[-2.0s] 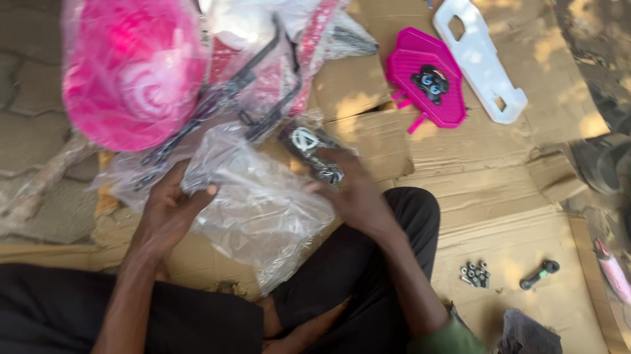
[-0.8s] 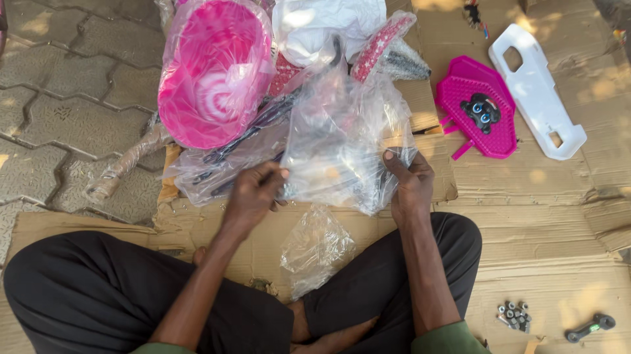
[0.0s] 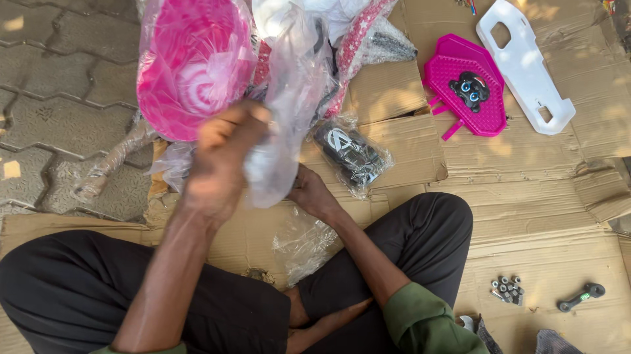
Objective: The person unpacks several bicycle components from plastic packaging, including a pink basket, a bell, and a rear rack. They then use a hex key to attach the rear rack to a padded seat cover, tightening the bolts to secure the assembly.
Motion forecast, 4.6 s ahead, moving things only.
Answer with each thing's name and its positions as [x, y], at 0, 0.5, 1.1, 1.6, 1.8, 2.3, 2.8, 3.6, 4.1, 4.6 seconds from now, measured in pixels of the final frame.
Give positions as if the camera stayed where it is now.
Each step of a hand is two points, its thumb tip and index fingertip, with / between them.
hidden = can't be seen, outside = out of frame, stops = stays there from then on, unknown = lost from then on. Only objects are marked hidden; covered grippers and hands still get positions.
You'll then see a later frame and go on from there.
pink backrest with bear face: [465, 87] [465, 87] [465, 87] [472, 74] [474, 75] [603, 159] [581, 204] [565, 204] stops
large clear plastic bag: [286, 118] [245, 196] [263, 246] [278, 273] [278, 277] [276, 262] [292, 255] [318, 263] [310, 261] [310, 261]
small clear plastic wrapper: [306, 244] [306, 244] [306, 244] [306, 244] [306, 244] [306, 244] [339, 234] hidden hidden hidden
black metal rack stays in plastic sleeve: [264, 122] [264, 122] [264, 122] [264, 122] [264, 122] [264, 122] [264, 122] [264, 122] [264, 122] [263, 139]
tiny clear hardware packet: hidden hidden [532, 178] [528, 183] [526, 186] [521, 192] stops
left hand: [253, 119]/[262, 120] [259, 204]/[237, 181] [304, 283]/[297, 271] [293, 299]/[292, 288] [289, 304]/[292, 286] [301, 291]/[297, 278] [309, 263]/[306, 228] [312, 259]/[316, 242] [294, 116]/[289, 115] outside
right hand: [280, 188]/[278, 170] [291, 193]/[291, 182] [527, 173]/[543, 172] [471, 92]/[500, 76] [473, 94]/[484, 91] [606, 196]/[608, 183] [548, 193]/[553, 180] [344, 251]/[335, 248] [335, 70]/[321, 63] [311, 102]/[309, 81]

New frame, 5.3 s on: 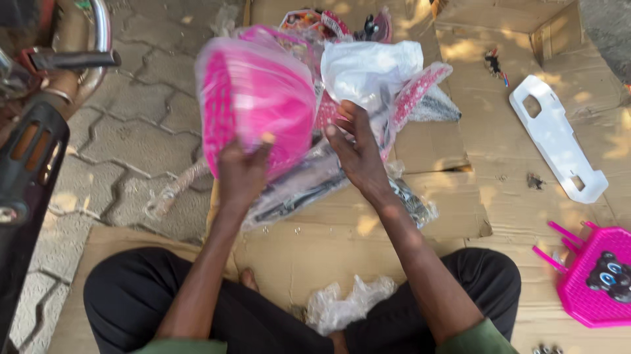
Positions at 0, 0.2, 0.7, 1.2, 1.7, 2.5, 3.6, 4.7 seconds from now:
pink perforated basket: [258, 106] [283, 113] [362, 192] [440, 162] [415, 168] [350, 205] [360, 225] [331, 223]
whitish translucent plastic bag: [258, 98] [285, 106] [356, 181] [371, 164] [353, 164] [310, 147] [343, 177] [352, 155]
left hand: [270, 142]/[263, 143] [258, 143]/[258, 151] [318, 181]/[343, 172] [289, 165]/[290, 159] [296, 178]/[287, 151] [338, 178]/[328, 168] [339, 211]/[340, 214] [332, 152]/[324, 155]
right hand: [330, 132]/[344, 105] [361, 130]/[350, 99] [404, 188]/[396, 146] [479, 154]/[466, 127] [456, 161]/[441, 150] [346, 135]/[337, 136] [382, 120]/[377, 122] [327, 219]/[337, 163]

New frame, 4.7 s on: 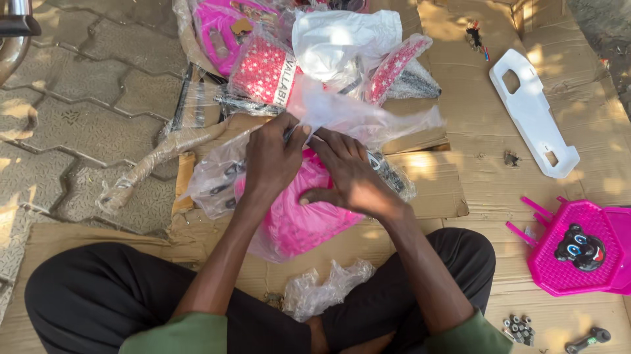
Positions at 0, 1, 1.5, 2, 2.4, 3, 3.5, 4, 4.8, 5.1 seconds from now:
pink perforated basket: [306, 206] [335, 171] [342, 178] [338, 190] [338, 190] [347, 165] [335, 164] [352, 181] [369, 206] [342, 199]
large clear plastic bag: [325, 288] [325, 288] [325, 288] [325, 288] [325, 288] [325, 288] [325, 288] [311, 295] [327, 288] [327, 288]
whitish translucent plastic bag: [325, 133] [342, 162] [367, 141] [414, 121] [283, 186] [227, 227] [215, 230] stops
left hand: [304, 130]/[296, 134] [307, 191]/[293, 136] [343, 94]/[342, 108] [367, 118]/[358, 122] [263, 180]/[270, 174] [347, 190]/[318, 136] [307, 160]/[288, 144] [315, 171]/[317, 172] [315, 237]/[323, 231] [285, 213]/[295, 207]
right hand: [301, 203]/[310, 142] [362, 175]/[349, 169] [412, 192]/[424, 114] [459, 106]/[437, 73] [288, 170]/[290, 138] [249, 265]/[249, 247] [203, 285]/[191, 284] [303, 298]/[290, 287] [320, 196]/[333, 164] [332, 187]/[338, 179]

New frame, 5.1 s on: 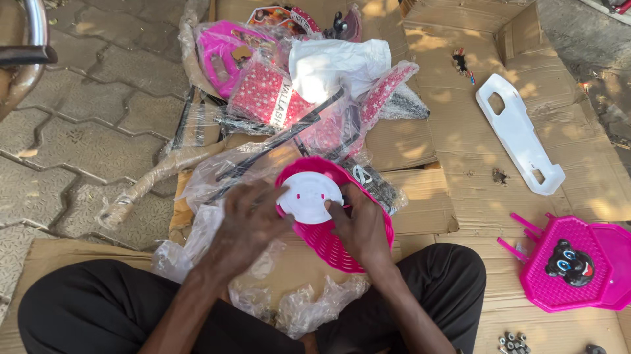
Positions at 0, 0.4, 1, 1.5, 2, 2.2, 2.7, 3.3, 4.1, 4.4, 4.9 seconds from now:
pink perforated basket: [335, 216] [344, 201] [315, 194] [321, 196] [327, 196] [323, 197] [323, 198] [326, 200] [322, 202] [318, 209] [280, 179]
white disc with pink rings and star: [311, 198] [443, 164] [373, 182] [378, 201] [363, 199] [358, 203] [355, 201] [360, 200] [352, 200] [339, 214] [305, 201]
left hand: [279, 230]/[289, 225] [268, 206]/[281, 188] [332, 222]/[336, 212] [319, 238]/[322, 208] [346, 230]/[353, 211] [338, 221]/[346, 215] [341, 215]/[347, 216] [339, 212]/[343, 214] [340, 206]/[338, 203] [327, 223]/[328, 206] [306, 219]/[300, 188]
right hand: [326, 205]/[332, 198] [450, 188]/[458, 180] [384, 196]/[388, 188] [387, 210]/[395, 212] [359, 217]/[372, 200] [347, 224]/[367, 195] [343, 227]/[363, 194] [345, 220]/[361, 176] [335, 229]/[355, 178] [351, 218]/[379, 176] [320, 209]/[326, 165]

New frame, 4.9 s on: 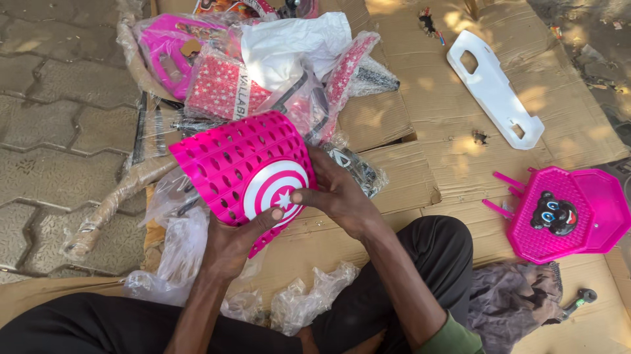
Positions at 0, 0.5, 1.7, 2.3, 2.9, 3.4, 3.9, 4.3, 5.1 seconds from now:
pink perforated basket: [246, 177] [250, 179] [302, 187] [373, 112] stops
white disc with pink rings and star: [277, 195] [269, 198] [344, 156] hidden hidden hidden hidden hidden hidden
large clear plastic bag: [311, 296] [311, 296] [311, 296] [311, 296] [311, 296] [311, 296] [298, 310] [300, 308] [305, 304]
whitish translucent plastic bag: [175, 256] [175, 256] [175, 256] [175, 256] [193, 252] [222, 288] [233, 286] [227, 289] [247, 303]
black bottle in clear wrap: [357, 172] [357, 172] [357, 172] [357, 172] [357, 172] [357, 172] [357, 172] [357, 172] [318, 180]
left hand: [280, 214]/[270, 182] [261, 218]/[253, 183] [302, 235]/[323, 197] [252, 206]/[256, 205] [229, 256]/[214, 224] [214, 269]/[204, 261] [273, 309]/[271, 300] [282, 316]/[278, 320] [277, 181]/[285, 179]
right hand: [293, 200]/[294, 153] [291, 205]/[307, 158] [363, 208]/[372, 175] [412, 126]/[415, 120] [470, 286]/[484, 271] [490, 236]/[492, 236] [295, 285]/[277, 277] [296, 306]/[286, 303] [313, 210]/[331, 180]

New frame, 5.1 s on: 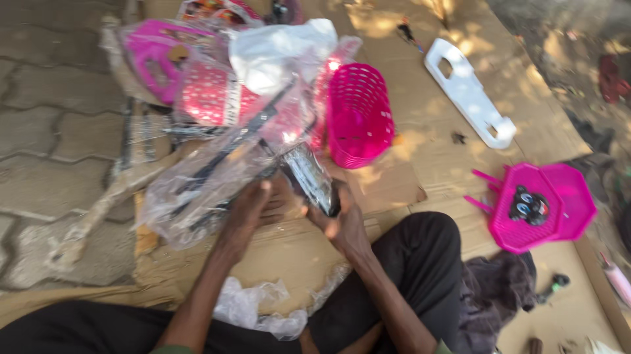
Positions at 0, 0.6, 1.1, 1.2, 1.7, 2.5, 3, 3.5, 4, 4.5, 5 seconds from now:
black bottle in clear wrap: [311, 181] [223, 183] [236, 192] [242, 191] [256, 198] [237, 192] [273, 187] [265, 210] [251, 210] [242, 207] [260, 199]
left hand: [269, 183]/[276, 181] [192, 172]/[207, 158] [186, 176]/[217, 159] [200, 172]/[228, 162] [223, 175]/[238, 166] [244, 172]/[199, 161] [266, 179]/[226, 151] [257, 184]/[238, 180] [216, 174]/[205, 180] [198, 179]/[196, 179] [208, 170]/[216, 192]
right hand: [305, 211]/[321, 182] [315, 201]/[310, 195] [288, 214]/[293, 194] [289, 210]/[296, 188] [306, 198]/[305, 194] [272, 222]/[274, 216] [310, 196]/[305, 191] [310, 206]/[302, 199] [349, 194]/[342, 188] [297, 211]/[305, 200] [330, 206]/[318, 190]

